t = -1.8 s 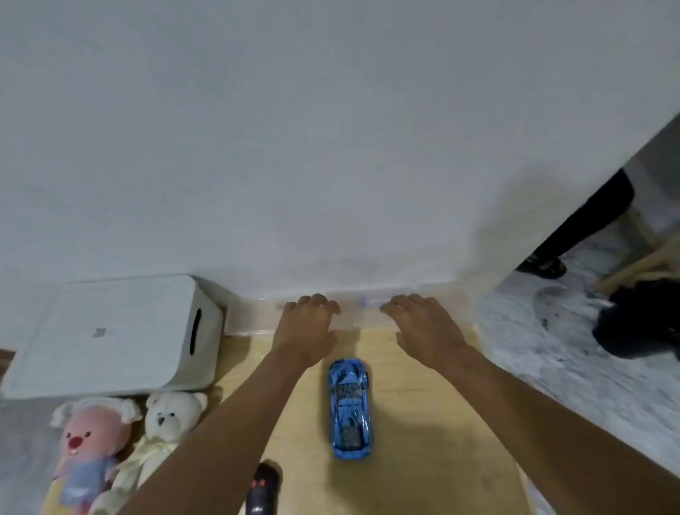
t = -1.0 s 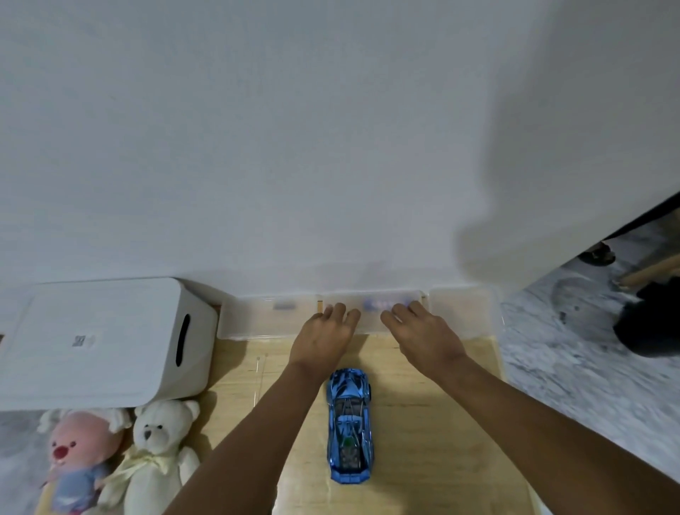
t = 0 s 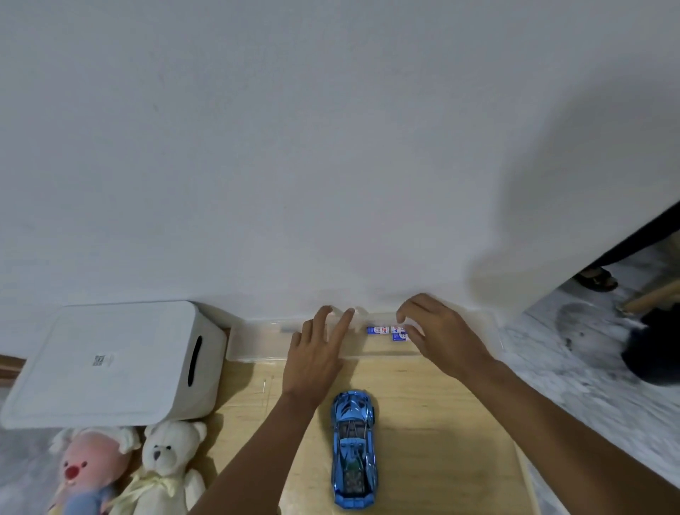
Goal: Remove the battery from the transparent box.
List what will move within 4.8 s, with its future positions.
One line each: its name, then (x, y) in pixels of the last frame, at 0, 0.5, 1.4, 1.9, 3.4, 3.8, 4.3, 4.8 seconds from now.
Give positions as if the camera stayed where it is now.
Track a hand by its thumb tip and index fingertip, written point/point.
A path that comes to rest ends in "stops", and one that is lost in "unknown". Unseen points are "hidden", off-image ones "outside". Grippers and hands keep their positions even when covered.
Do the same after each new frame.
blue and white batteries: (390, 332) (390, 332) (381, 332) (382, 336) (379, 331) (381, 335) (374, 339) (373, 335)
left hand: (335, 376)/(342, 315) (361, 362)/(341, 302) (356, 359)/(339, 302) stops
right hand: (411, 329)/(401, 323) (407, 356)/(403, 305) (400, 349)/(397, 334) (389, 336)/(390, 334) (411, 339)/(399, 332) (404, 336)/(396, 316) (380, 326)/(388, 331) (380, 337)/(382, 333)

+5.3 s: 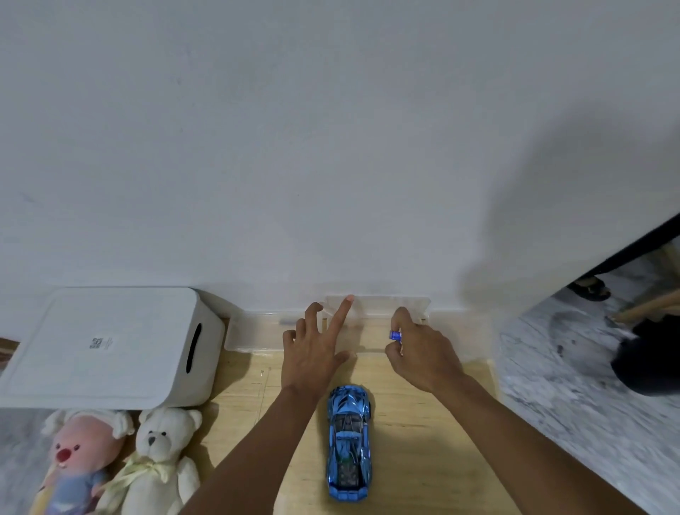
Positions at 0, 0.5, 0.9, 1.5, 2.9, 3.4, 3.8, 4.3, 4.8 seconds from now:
transparent box with hinged lid: (375, 321) (377, 323) (376, 326) (376, 328) (377, 335) stops
blue and white batteries: (396, 336) (411, 322) (407, 329) (409, 336) (398, 357) (402, 369) (397, 376) (385, 378) (386, 383)
left hand: (355, 348)/(343, 296) (355, 350)/(346, 295) (340, 352)/(341, 317) (334, 355)/(335, 334) (345, 348)/(335, 346) (343, 366)/(346, 331) (336, 360)/(345, 336) (331, 365)/(343, 336) (323, 368)/(342, 335)
right hand: (391, 339)/(396, 329) (397, 317)/(402, 299) (397, 322)/(398, 307) (398, 331)/(402, 317) (405, 356)/(399, 355) (389, 371)/(400, 363) (390, 380)/(394, 372) (384, 383)/(382, 365) (390, 386)/(384, 376)

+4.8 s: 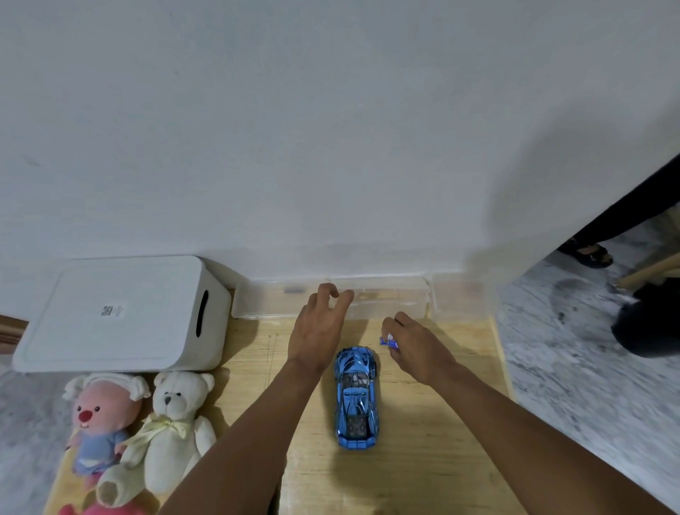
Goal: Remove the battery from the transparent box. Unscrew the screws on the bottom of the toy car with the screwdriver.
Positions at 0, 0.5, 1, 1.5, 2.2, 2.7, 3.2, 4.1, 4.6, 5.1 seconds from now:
left hand: (328, 331)/(345, 299) (324, 333)/(343, 300) (325, 327)/(343, 299) (339, 304)/(341, 288) (334, 323)/(340, 317) (336, 309)/(346, 299) (246, 322)/(257, 294) (244, 321)/(259, 297) (263, 314)/(252, 290) (264, 318)/(259, 269)
right hand: (393, 346)/(388, 337) (401, 344)/(384, 328) (398, 345)/(391, 332) (403, 306)/(396, 288) (408, 317)/(396, 308) (412, 314)/(399, 304) (319, 318)/(298, 292) (321, 326)/(301, 303) (310, 306)/(295, 289) (307, 287)/(302, 277)

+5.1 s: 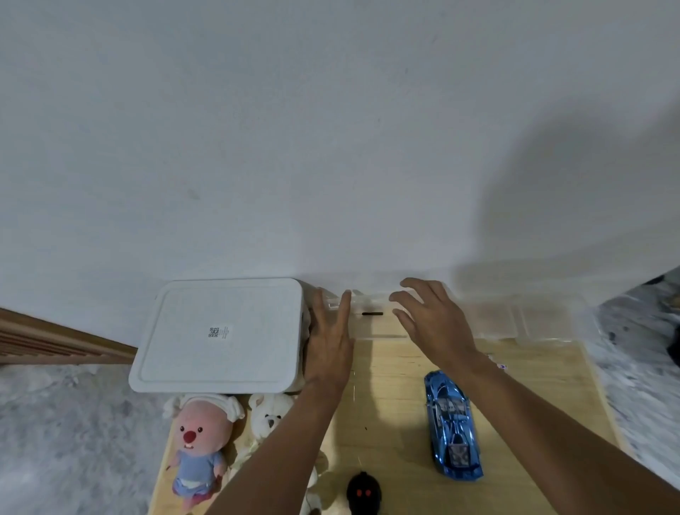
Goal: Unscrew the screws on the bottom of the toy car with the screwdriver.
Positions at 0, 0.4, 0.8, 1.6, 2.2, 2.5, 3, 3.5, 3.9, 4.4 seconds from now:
blue toy car: (453, 427) (453, 427) (453, 427) (453, 427) (453, 427) (453, 427) (453, 428) (464, 429) (468, 411) (467, 425)
small black screwdriver: (371, 313) (371, 313) (369, 315) (373, 323) (412, 342) (468, 340) (484, 381) (499, 421) (522, 409) (523, 421)
left hand: (352, 340)/(349, 291) (350, 342)/(346, 285) (349, 340)/(347, 285) (347, 341)/(348, 286) (359, 370)/(347, 314) (379, 388)/(370, 336) (448, 451)/(443, 393) (473, 437)/(460, 407) (458, 417)/(460, 391) (459, 432)/(451, 395)
right hand: (402, 310)/(397, 300) (409, 342)/(400, 292) (389, 329)/(372, 317) (387, 322)/(383, 316) (406, 349)/(408, 342) (465, 353)/(444, 349) (473, 450)/(462, 409) (488, 431)/(477, 403) (492, 426)/(493, 398) (487, 455)/(493, 406)

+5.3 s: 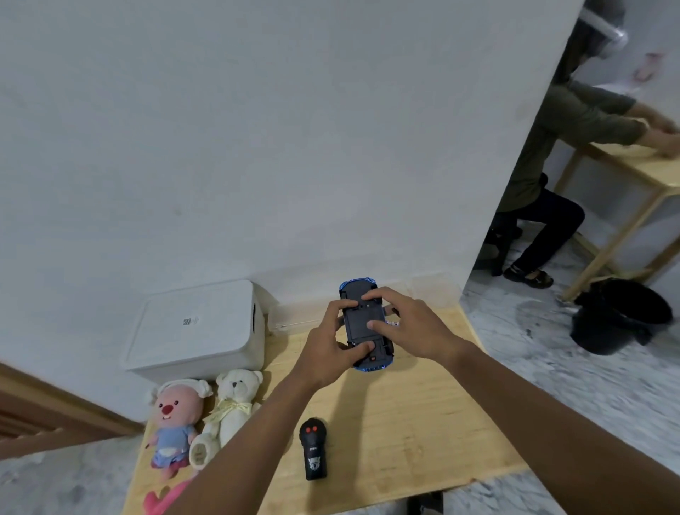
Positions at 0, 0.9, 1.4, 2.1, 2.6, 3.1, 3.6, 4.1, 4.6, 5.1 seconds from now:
blue toy car: (365, 324) (359, 335) (358, 343) (356, 348) (358, 349) (360, 354) (362, 362) (356, 363) (355, 365) (355, 359)
small black screwdriver: hidden (370, 283) (369, 300) (371, 306) (371, 308) (374, 314) (374, 323) (368, 326) (365, 327) (363, 322)
left hand: (370, 343)/(357, 307) (364, 354)/(350, 318) (363, 361)/(349, 325) (359, 367)/(345, 331) (360, 367)/(346, 332) (362, 372)/(348, 336) (365, 380)/(351, 343) (360, 381)/(344, 345) (358, 383)/(343, 349) (358, 377)/(344, 342)
right hand: (369, 323)/(364, 298) (363, 289)/(369, 285) (363, 305)/(369, 303) (367, 310)/(373, 307) (367, 312)/(373, 309) (369, 318)/(376, 316) (370, 327)/(375, 325) (366, 324)/(359, 317) (363, 327)/(359, 321) (360, 322)/(359, 315)

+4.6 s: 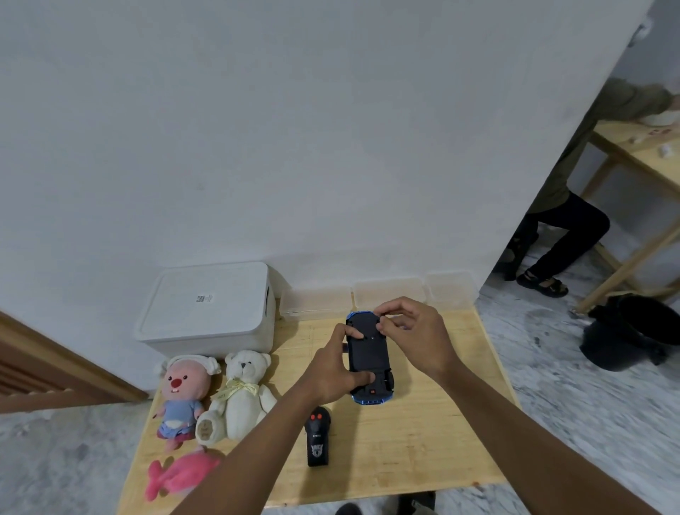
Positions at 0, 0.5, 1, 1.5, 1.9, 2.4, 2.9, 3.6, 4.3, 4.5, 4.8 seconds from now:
small black screwdriver: (382, 320) (381, 314) (382, 308) (379, 311) (379, 309) (380, 305) (381, 305) (382, 307) (380, 308) (381, 310) (383, 305)
left hand: (369, 376)/(357, 339) (370, 369)/(358, 333) (368, 367)/(356, 331) stops
right hand: (381, 320)/(377, 313) (378, 314)/(378, 307) (381, 312)/(377, 302) (375, 310)/(377, 305) (375, 310)/(375, 304) (379, 310)/(376, 301) (376, 306)/(380, 303) (379, 309)/(378, 303) (381, 314)/(376, 306) (375, 312)/(375, 306) (380, 310)/(383, 301)

